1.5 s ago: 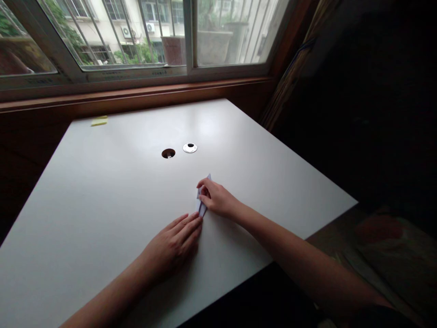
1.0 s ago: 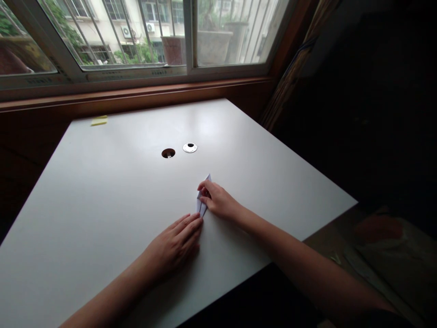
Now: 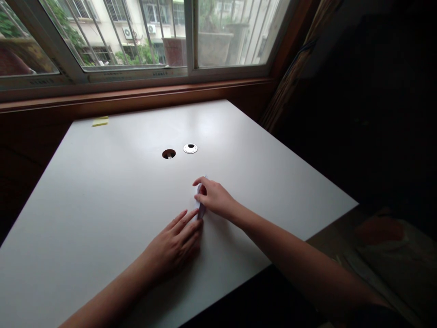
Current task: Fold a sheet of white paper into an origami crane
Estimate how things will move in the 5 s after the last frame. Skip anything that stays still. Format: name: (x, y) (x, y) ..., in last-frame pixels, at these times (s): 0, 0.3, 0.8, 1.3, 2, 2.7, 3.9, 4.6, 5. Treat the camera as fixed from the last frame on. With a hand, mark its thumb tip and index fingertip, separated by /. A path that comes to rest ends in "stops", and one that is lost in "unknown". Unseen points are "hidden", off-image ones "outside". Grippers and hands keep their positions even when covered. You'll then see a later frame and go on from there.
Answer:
left hand: (196, 245)/(203, 232) (195, 245)/(203, 233) (195, 244)/(203, 234) (194, 238)/(202, 216) (196, 239)/(203, 216) (196, 239)/(203, 216) (197, 242)/(207, 220) (195, 240)/(204, 221) (182, 222)/(191, 205)
right hand: (197, 196)/(193, 187) (200, 195)/(196, 189) (197, 196)/(194, 194) (200, 196)/(194, 191) (196, 199)/(194, 190) (200, 200)/(201, 195) (198, 197)/(195, 191) (208, 207)/(200, 206) (208, 211)/(199, 206)

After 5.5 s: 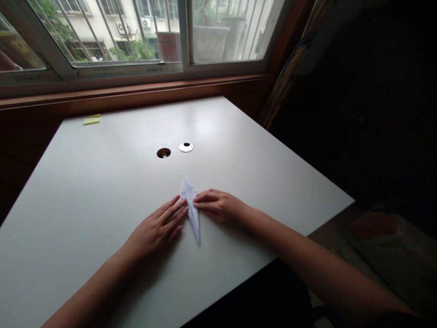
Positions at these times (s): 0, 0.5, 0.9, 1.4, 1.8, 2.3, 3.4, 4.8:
folded white paper: (191, 207) (189, 210) (185, 214) (182, 214) (183, 215) (181, 216) stops
left hand: (179, 228)/(190, 210) (178, 226)/(190, 210) (176, 221)/(184, 213) (178, 223)/(177, 223) (177, 222)/(179, 223) (178, 222)/(179, 224) (179, 222)/(183, 219) (177, 230)/(192, 222)
right hand: (204, 212)/(192, 208) (203, 218)/(191, 210) (198, 241)/(187, 215) (204, 235)/(185, 216) (206, 233)/(185, 215) (198, 229)/(186, 215) (194, 225)/(185, 216) (199, 221)/(188, 216)

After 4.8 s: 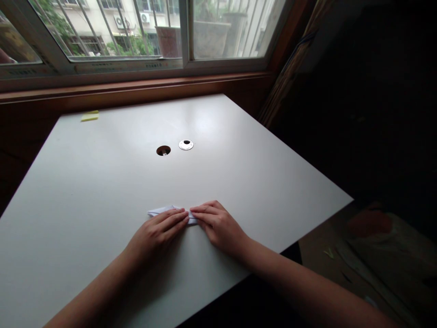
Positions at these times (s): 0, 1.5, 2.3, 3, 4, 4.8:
folded white paper: (179, 216) (181, 208) (183, 208) (183, 209) (184, 208) (179, 209)
left hand: (177, 229)/(192, 221) (180, 227)/(192, 213) (185, 236)/(194, 213) (185, 236)/(194, 214) (184, 237)/(194, 213) (186, 232)/(192, 211)
right hand: (200, 220)/(188, 215) (213, 234)/(200, 231) (214, 238)/(197, 236) (211, 239)/(193, 233) (216, 241)/(195, 239) (211, 239)/(195, 229)

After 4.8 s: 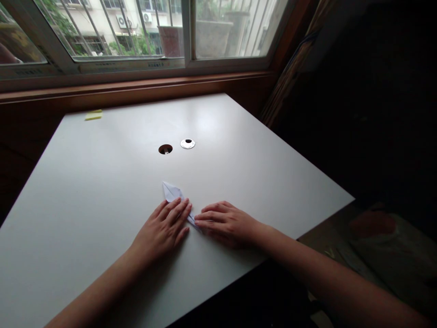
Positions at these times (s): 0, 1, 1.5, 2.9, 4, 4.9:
left hand: (187, 228)/(193, 208) (181, 219)/(187, 201) (178, 216)/(184, 202) (172, 209)/(169, 213) (178, 221)/(188, 209) (164, 214)/(176, 206)
right hand: (211, 234)/(196, 225) (211, 237)/(196, 231) (210, 231)/(197, 226) (205, 223)/(192, 214) (204, 222)/(191, 214) (215, 225)/(203, 219)

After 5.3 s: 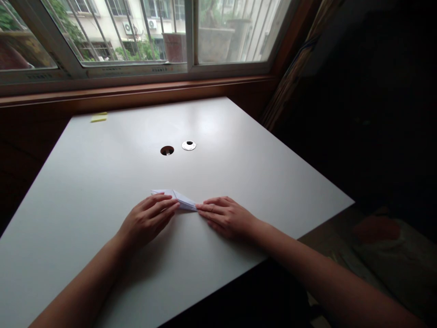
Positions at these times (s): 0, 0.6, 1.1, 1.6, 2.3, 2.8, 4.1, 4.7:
folded white paper: (177, 200) (176, 196) (176, 196) (175, 195) (174, 195) (174, 194) (174, 201) (174, 208)
left hand: (169, 215)/(182, 207) (185, 230)/(192, 207) (182, 226)/(188, 205) (164, 205)/(167, 201) (168, 201)/(165, 200) (169, 200)/(164, 200) (173, 211)/(181, 202) (174, 210)/(172, 210)
right hand: (210, 223)/(198, 212) (206, 222)/(195, 210) (206, 221)/(196, 211) (199, 219)/(188, 209) (188, 218)/(180, 202) (188, 217)/(180, 202) (203, 217)/(190, 213) (206, 228)/(190, 221)

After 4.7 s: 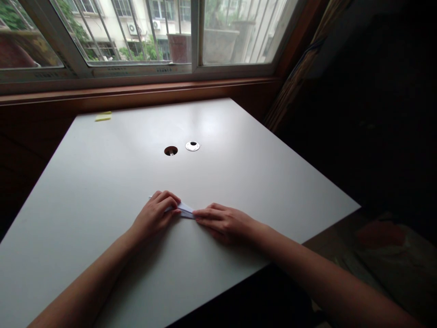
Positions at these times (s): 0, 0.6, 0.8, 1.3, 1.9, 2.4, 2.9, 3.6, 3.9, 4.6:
left hand: (179, 210)/(177, 211) (180, 208)/(177, 211) (179, 209)/(178, 210) (181, 221)/(194, 215) (183, 220)/(194, 216) (183, 221)/(193, 216) (182, 221)/(190, 215) (175, 215)/(184, 211) (177, 216)/(186, 211) (177, 215)/(182, 210)
right hand: (211, 229)/(195, 222) (212, 231)/(199, 223) (214, 228)/(201, 223) (212, 226)/(200, 221) (211, 222)/(203, 218) (212, 224)/(206, 223) (206, 226)/(198, 218) (196, 216)/(196, 215) (195, 217)/(192, 214) (203, 213)/(197, 211)

